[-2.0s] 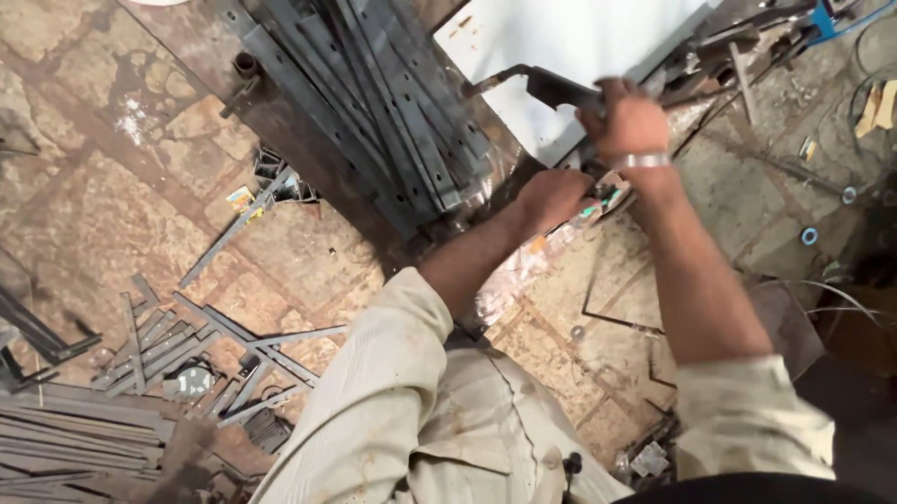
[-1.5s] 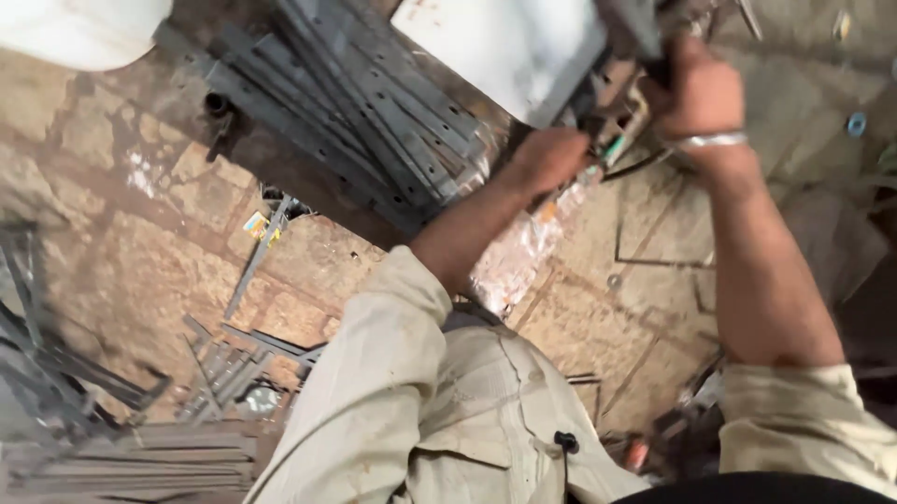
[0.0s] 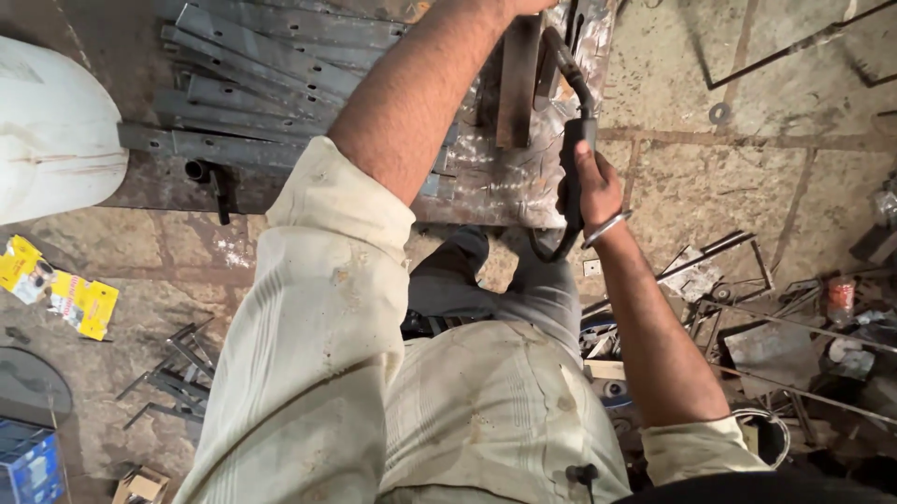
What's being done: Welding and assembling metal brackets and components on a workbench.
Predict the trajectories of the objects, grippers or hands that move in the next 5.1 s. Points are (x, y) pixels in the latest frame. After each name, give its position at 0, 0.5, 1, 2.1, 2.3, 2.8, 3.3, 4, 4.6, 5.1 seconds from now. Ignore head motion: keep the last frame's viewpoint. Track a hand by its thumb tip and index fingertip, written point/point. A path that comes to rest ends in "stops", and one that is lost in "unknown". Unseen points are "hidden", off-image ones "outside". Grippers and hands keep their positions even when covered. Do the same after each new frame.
black MIG welding torch: (579, 144) (571, 122) (487, 175) (456, 102) (442, 89) (442, 89) (442, 89) (442, 89) (472, 103) (465, 115)
short dark metal bar: (547, 76) (547, 76) (547, 76) (547, 76) (547, 76) (579, 90) (594, 47) outside hidden hidden
right hand: (584, 143)/(567, 164) (585, 121)/(557, 148) (494, 198)/(509, 179) (496, 110)/(513, 80) (550, 76)/(570, 70) (565, 83)/(567, 89) (624, 28)/(600, 15) outside (491, 121)/(503, 86) (499, 149)/(488, 110)

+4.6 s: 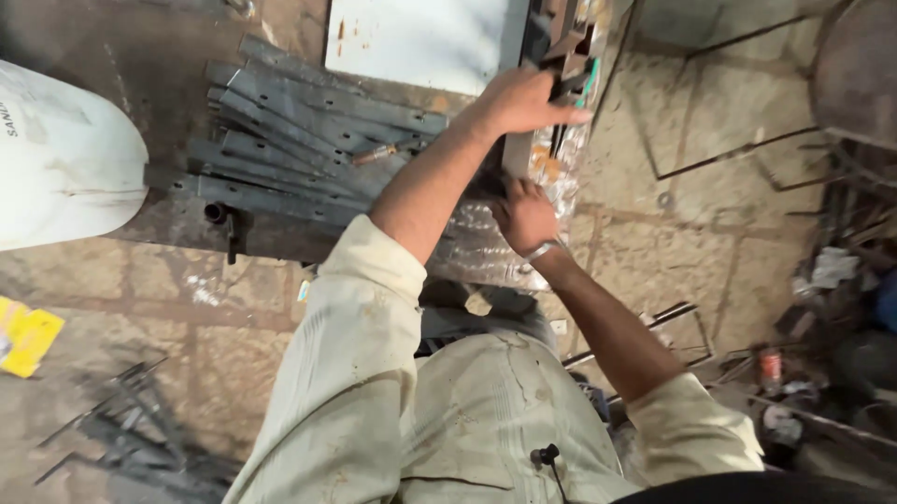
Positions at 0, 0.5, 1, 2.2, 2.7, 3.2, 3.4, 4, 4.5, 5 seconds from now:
black MIG welding torch: (479, 183) (471, 192) (582, 219) (570, 193) (561, 181) (557, 179) (555, 178) (551, 179) (588, 200) (645, 240)
left hand: (586, 119)/(545, 96) (577, 100)/(545, 89) (551, 98)/(540, 87) (544, 88)/(530, 68) (540, 92)/(525, 76) stops
right hand: (496, 200)/(508, 174) (500, 224)/(493, 191) (588, 231)/(570, 232) (579, 199)/(566, 213) (571, 187)/(562, 210) (568, 184)/(558, 208) (563, 185)/(556, 209) (557, 187)/(554, 211) (595, 206)/(578, 219) (655, 262)/(630, 245)

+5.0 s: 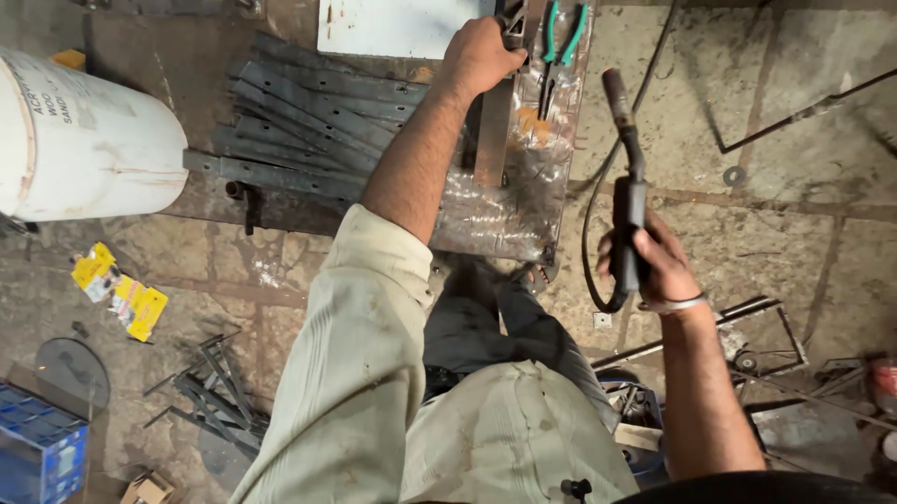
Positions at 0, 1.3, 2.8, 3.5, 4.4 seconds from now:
black MIG welding torch: (629, 203) (471, 143) (472, 139) (474, 139) (482, 134)
left hand: (524, 53)/(505, 48) (453, 121)/(487, 138) (459, 117)/(486, 130) (460, 111)/(491, 134) (468, 111)/(497, 143)
right hand: (633, 225)/(618, 210) (457, 161)/(487, 149) (454, 151)/(482, 139) (462, 153)/(491, 144) (468, 152)/(497, 148)

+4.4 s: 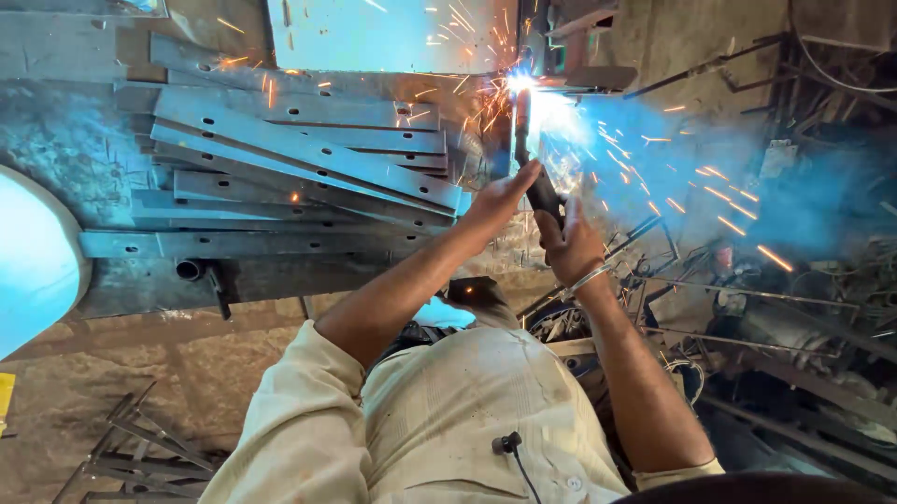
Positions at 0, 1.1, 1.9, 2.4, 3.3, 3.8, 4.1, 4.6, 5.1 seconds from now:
black MIG welding torch: (540, 186) (546, 188) (556, 195) (597, 203) (594, 178) (590, 180) (587, 181) (586, 182) (607, 194)
left hand: (531, 167)/(542, 185) (540, 168)/(537, 199) (549, 178)/(540, 197) (580, 204)/(546, 196) (595, 189)/(556, 189) (589, 189)/(549, 195) (585, 190)/(552, 199) (586, 190)/(550, 199) (603, 201)/(552, 203)
right hand: (538, 213)/(555, 198) (546, 213)/(555, 198) (565, 222)/(573, 201) (608, 226)/(605, 206) (607, 197)/(615, 179) (597, 199)/(606, 178) (591, 201)/(599, 174) (592, 200)/(601, 175) (619, 212)/(609, 198)

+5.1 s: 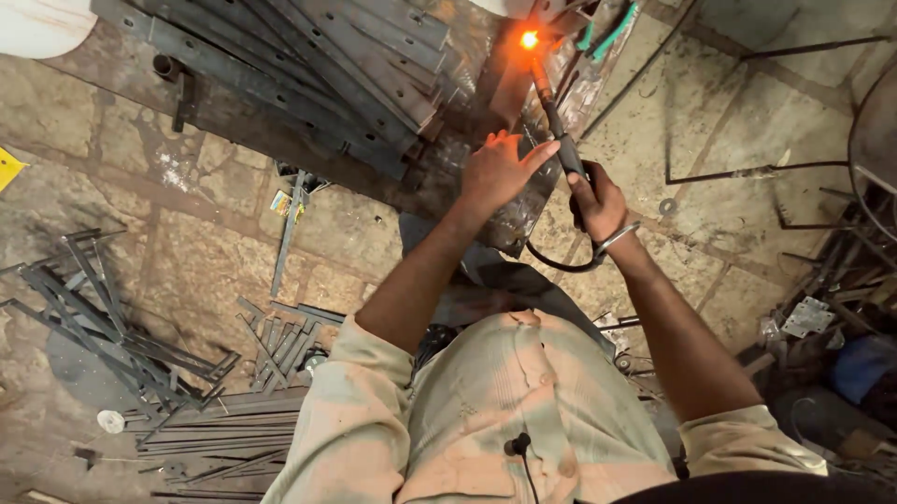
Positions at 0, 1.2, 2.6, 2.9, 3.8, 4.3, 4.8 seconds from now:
black MIG welding torch: (568, 154) (561, 139) (564, 140) (563, 141) (569, 140) (571, 138) (666, 138)
right hand: (571, 174)/(572, 168) (562, 160)/(569, 155) (564, 158)/(569, 153) (563, 159)/(568, 153) (569, 158)/(574, 150) (574, 156)/(576, 149) (650, 165)/(652, 149)

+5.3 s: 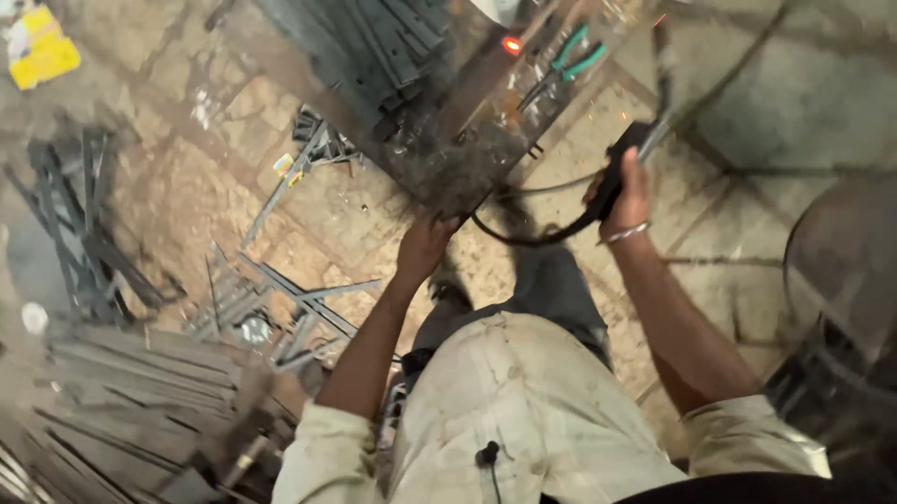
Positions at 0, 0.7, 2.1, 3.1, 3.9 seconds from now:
black MIG welding torch: (632, 147) (610, 107) (598, 90) stops
left hand: (457, 218)/(445, 199) (596, 99)/(547, 114) (589, 84)/(568, 132) (593, 85)/(572, 124) (596, 83)/(575, 130)
right hand: (637, 150)/(610, 152) (623, 112)/(612, 130) (610, 94)/(608, 117) stops

